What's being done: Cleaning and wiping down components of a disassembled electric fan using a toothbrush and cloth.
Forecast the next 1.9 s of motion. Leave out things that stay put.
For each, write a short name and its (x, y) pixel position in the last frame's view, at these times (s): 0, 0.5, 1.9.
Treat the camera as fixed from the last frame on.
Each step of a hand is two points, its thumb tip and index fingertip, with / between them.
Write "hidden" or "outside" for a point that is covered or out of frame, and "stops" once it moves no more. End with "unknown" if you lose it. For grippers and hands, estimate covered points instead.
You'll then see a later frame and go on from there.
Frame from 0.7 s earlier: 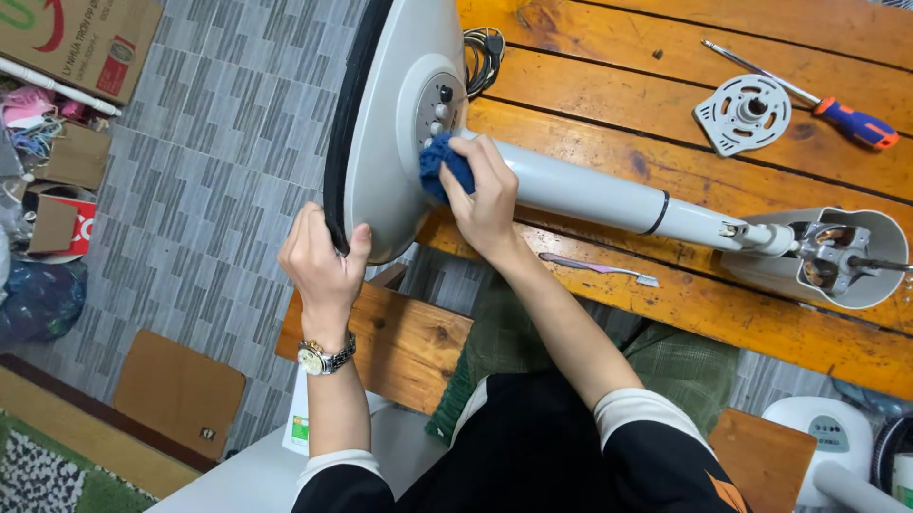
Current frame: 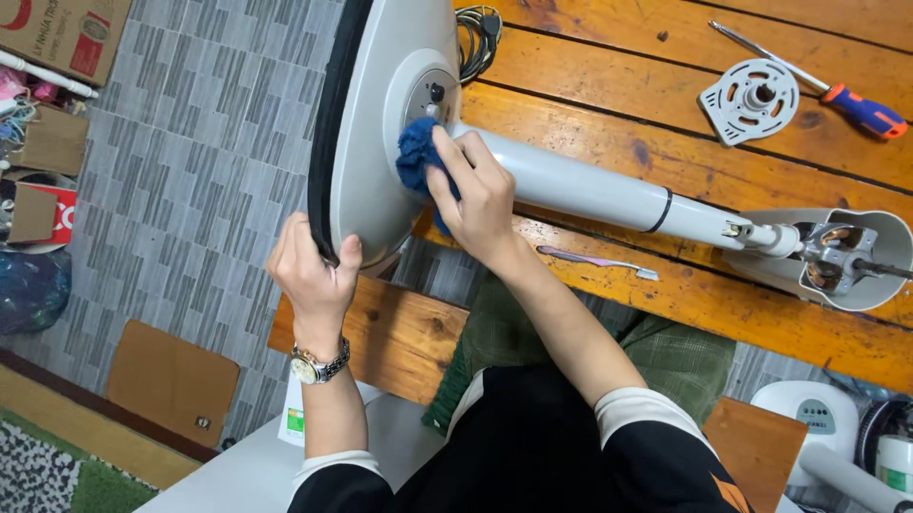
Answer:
blue cleaning cloth: (419, 157) (452, 235) (455, 240)
right hand: (427, 160)/(427, 125) (442, 231)/(439, 213) (460, 246)/(464, 209)

